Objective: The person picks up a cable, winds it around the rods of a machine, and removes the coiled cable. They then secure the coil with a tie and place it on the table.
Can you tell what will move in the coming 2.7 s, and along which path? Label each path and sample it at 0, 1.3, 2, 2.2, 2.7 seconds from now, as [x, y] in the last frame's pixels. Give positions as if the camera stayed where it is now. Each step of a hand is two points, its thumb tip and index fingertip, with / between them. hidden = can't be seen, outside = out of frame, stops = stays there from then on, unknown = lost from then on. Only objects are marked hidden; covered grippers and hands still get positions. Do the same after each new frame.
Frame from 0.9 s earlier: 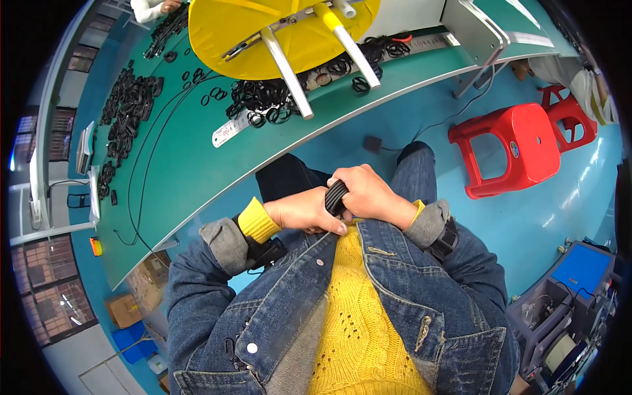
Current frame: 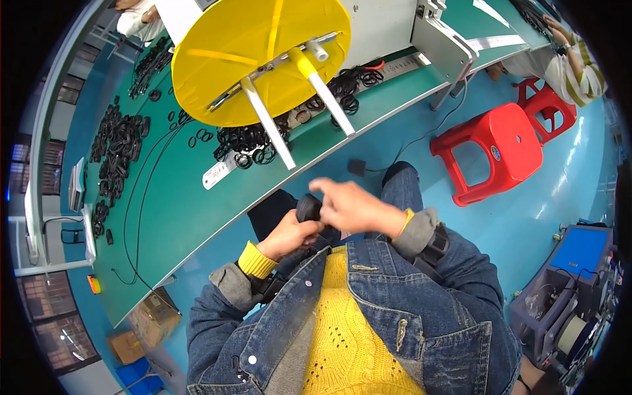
coiled black cable: [309, 208] [326, 217] [330, 222] [330, 214] [323, 222]
left hand: [324, 229]/[325, 229] [338, 233]/[338, 231] [329, 230]/[344, 225] [327, 222]/[334, 220] [338, 238]/[335, 231]
right hand: [323, 206]/[319, 197] [341, 218]/[331, 202] [330, 213]/[337, 208] [330, 206]/[339, 200] [318, 222]/[328, 208]

